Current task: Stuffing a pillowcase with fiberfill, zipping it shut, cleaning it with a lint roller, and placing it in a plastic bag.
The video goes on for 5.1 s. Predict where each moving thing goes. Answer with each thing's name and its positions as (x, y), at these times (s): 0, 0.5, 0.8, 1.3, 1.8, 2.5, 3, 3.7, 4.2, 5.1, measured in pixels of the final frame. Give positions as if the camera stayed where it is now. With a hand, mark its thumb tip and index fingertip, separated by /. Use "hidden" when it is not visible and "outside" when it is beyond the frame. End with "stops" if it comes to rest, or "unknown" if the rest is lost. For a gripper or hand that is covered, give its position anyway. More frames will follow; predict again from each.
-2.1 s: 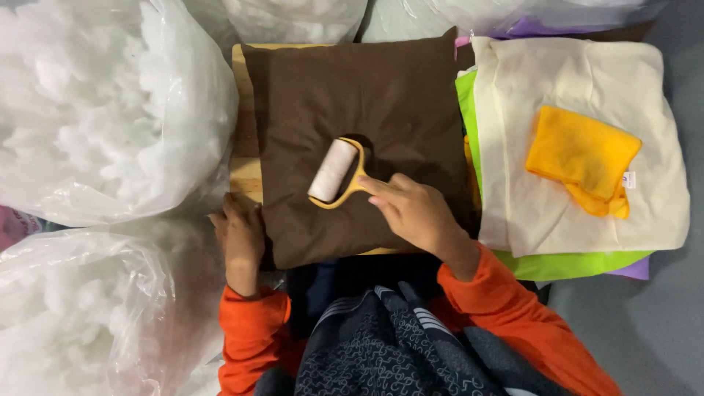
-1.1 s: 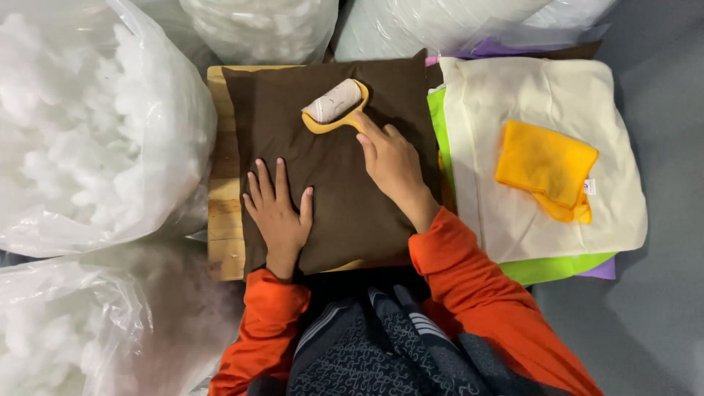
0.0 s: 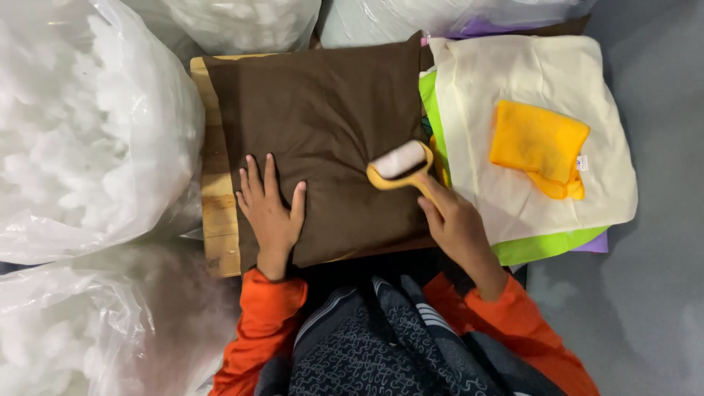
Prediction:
brown pillow: (327, 154) (321, 155) (374, 197) (350, 172) (331, 152) (326, 155) (335, 155) stops
lint roller with yellow handle: (406, 172) (402, 161) (587, 47) outside (383, 139) (429, 209) (308, 97) (331, 179) (291, 141) (319, 198)
left hand: (303, 183)/(269, 156) (260, 270)/(273, 233) (146, 278)/(154, 259) (263, 131)/(214, 89) (345, 207)/(322, 156) (385, 239)/(362, 187) (372, 227)/(341, 192) (337, 223)/(271, 177) (327, 216)/(263, 183) (251, 212)/(243, 209)
right hand: (420, 200)/(419, 174) (442, 199)/(440, 154) (597, 123)/(678, 38) (476, 29)/outside (400, 169)/(395, 145) (458, 236)/(445, 207) (319, 124)/(315, 101) (355, 208)/(344, 184) (307, 170)/(299, 148) (348, 211)/(336, 207)

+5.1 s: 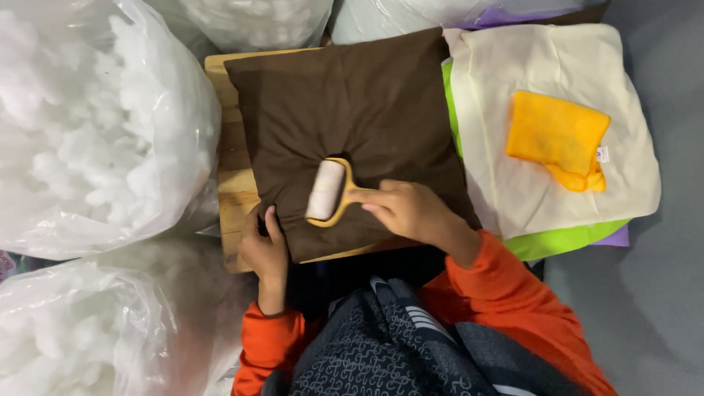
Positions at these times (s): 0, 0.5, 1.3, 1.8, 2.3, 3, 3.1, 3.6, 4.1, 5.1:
brown pillow: (352, 145) (348, 148) (350, 152) stops
lint roller with yellow handle: (338, 192) (369, 202) (456, 199) (334, 108) (458, 210) (403, 107) (418, 153) (370, 173) (379, 177) (369, 194)
left hand: (269, 208)/(261, 205) (265, 216)/(268, 213) (313, 198)/(283, 172) (370, 192)/(320, 158) (408, 219)/(346, 152) (409, 220)/(369, 162) (408, 221)/(368, 164) (364, 229)/(318, 174) (366, 219)/(311, 172) (365, 235)/(301, 183)
right hand: (367, 206)/(355, 201) (406, 215)/(392, 211) (501, 230)/(482, 205) (349, 133)/(343, 113) (493, 237)/(480, 207) (418, 122)/(412, 102) (438, 177)/(428, 151) (388, 198)/(376, 174) (398, 201)/(386, 178) (395, 217)/(379, 197)

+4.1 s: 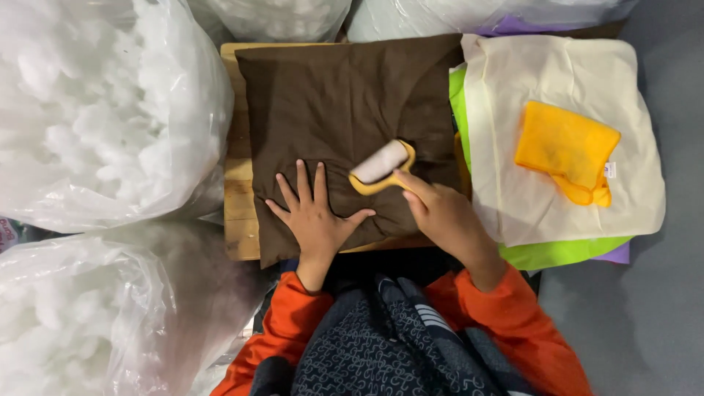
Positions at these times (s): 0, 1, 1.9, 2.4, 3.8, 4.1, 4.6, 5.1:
lint roller with yellow handle: (386, 172) (376, 188) (481, 152) (531, 120) (551, 128) stops
clear plastic zip bag: hidden hidden hidden hidden (500, 162) (417, 140) (377, 159) (367, 155)
left hand: (370, 213)/(319, 162) (368, 229)/(309, 172) (405, 230)/(368, 160) (480, 157)/(458, 144) (482, 139)/(481, 146) (312, 185)/(304, 192) (275, 215)/(265, 208) (366, 284)/(346, 265)
right hand: (404, 197)/(393, 173) (400, 213)/(385, 192) (513, 179)/(500, 157) (465, 190)/(525, 125) (525, 172)/(550, 133) (527, 166)/(549, 131) (457, 224)/(465, 214) (449, 225)/(444, 227)

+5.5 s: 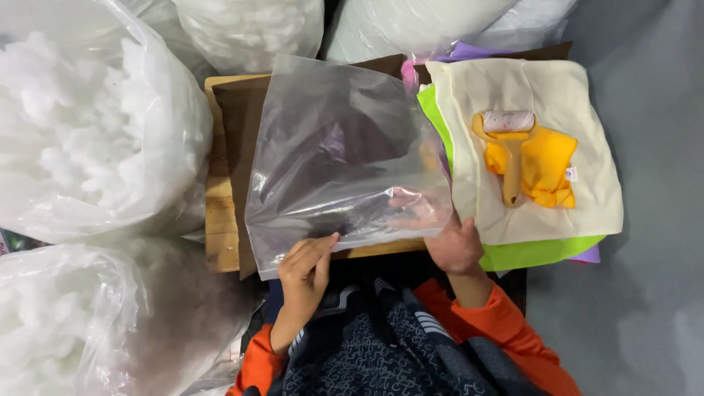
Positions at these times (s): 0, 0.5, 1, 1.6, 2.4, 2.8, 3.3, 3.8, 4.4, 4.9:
brown pillow: (328, 163) (328, 163) (328, 163) (329, 165) (482, 159) (477, 162) (539, 150) (550, 164) (431, 186) (422, 219)
clear plastic zip bag: (343, 163) (354, 155) (315, 126) (278, 135) (297, 122) (310, 138) (309, 124) (312, 120) (288, 139) (295, 135)
left hand: (328, 246)/(337, 237) (345, 247)/(346, 241) (364, 198)/(359, 191) (208, 182)/(209, 202) (297, 185)/(299, 158) (339, 183)/(347, 152) (323, 138)/(338, 94) (354, 123)/(358, 81) (343, 171)/(351, 126) (349, 166)/(363, 120)
right hand: (470, 219)/(419, 195) (441, 55)/(369, 44) (390, 193)/(384, 176) (356, 170)/(386, 129) (518, 134)/(533, 86) (442, 127)/(507, 71) (596, 153)/(600, 118) (623, 187)/(637, 150) (464, 98)/(464, 72) (397, 177)/(380, 162)

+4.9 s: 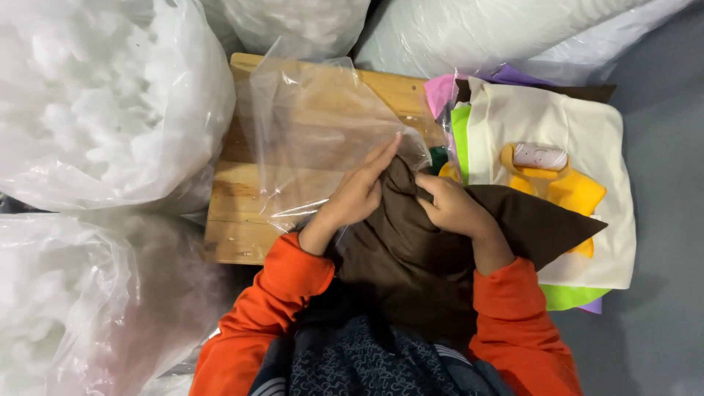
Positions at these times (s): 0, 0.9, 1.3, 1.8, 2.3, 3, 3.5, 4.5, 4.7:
brown pillow: (435, 244) (420, 213) (408, 223) (374, 199) (365, 186) (352, 188) (348, 203) (349, 187) (346, 193)
clear plastic zip bag: (324, 137) (333, 144) (383, 147) (344, 113) (344, 121) (328, 133) (313, 143) (319, 131) (315, 131)
left hand: (374, 180)/(400, 136) (404, 216)/(422, 204) (318, 228)/(274, 199) (304, 189)/(316, 182) (293, 180)/(303, 170) (321, 223)/(279, 191) (389, 345)/(414, 301) (408, 168)/(412, 156) (426, 196)/(429, 181)
right hand: (416, 196)/(402, 177) (375, 208)/(376, 187) (427, 186)/(438, 196) (321, 207)/(338, 145) (369, 139)/(366, 121) (330, 183)/(333, 132) (296, 197)/(305, 152) (373, 258)/(387, 243) (378, 252)/(393, 220)

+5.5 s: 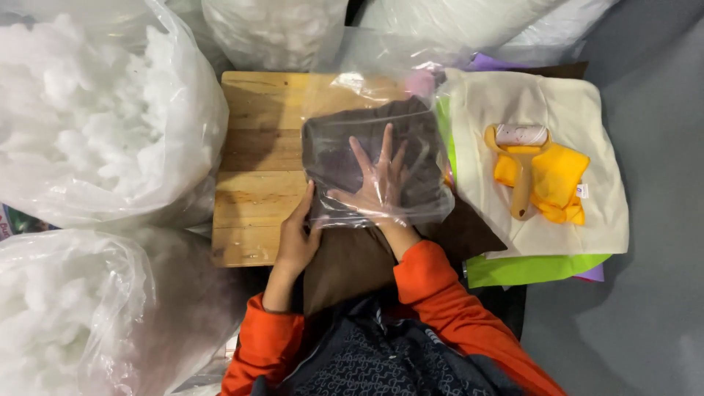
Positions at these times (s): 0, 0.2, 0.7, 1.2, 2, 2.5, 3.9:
brown pillow: (380, 204) (384, 183) (360, 168) (338, 147) (332, 172) (330, 150) (340, 145)
clear plastic zip bag: (380, 137) (375, 126) (343, 122) (317, 119) (320, 150) (327, 143) (334, 136)
left hand: (322, 220)/(312, 181) (315, 224)/(323, 192) (316, 226)/(293, 185) (326, 233)/(331, 201) (414, 198)/(419, 180) (441, 214)/(439, 222) (446, 225)/(455, 176)
right hand: (333, 190)/(353, 137) (361, 149)/(366, 129) (331, 133)/(336, 102) (285, 140)/(307, 85) (286, 178)/(304, 112) (275, 148)/(306, 71) (320, 115)/(331, 91)

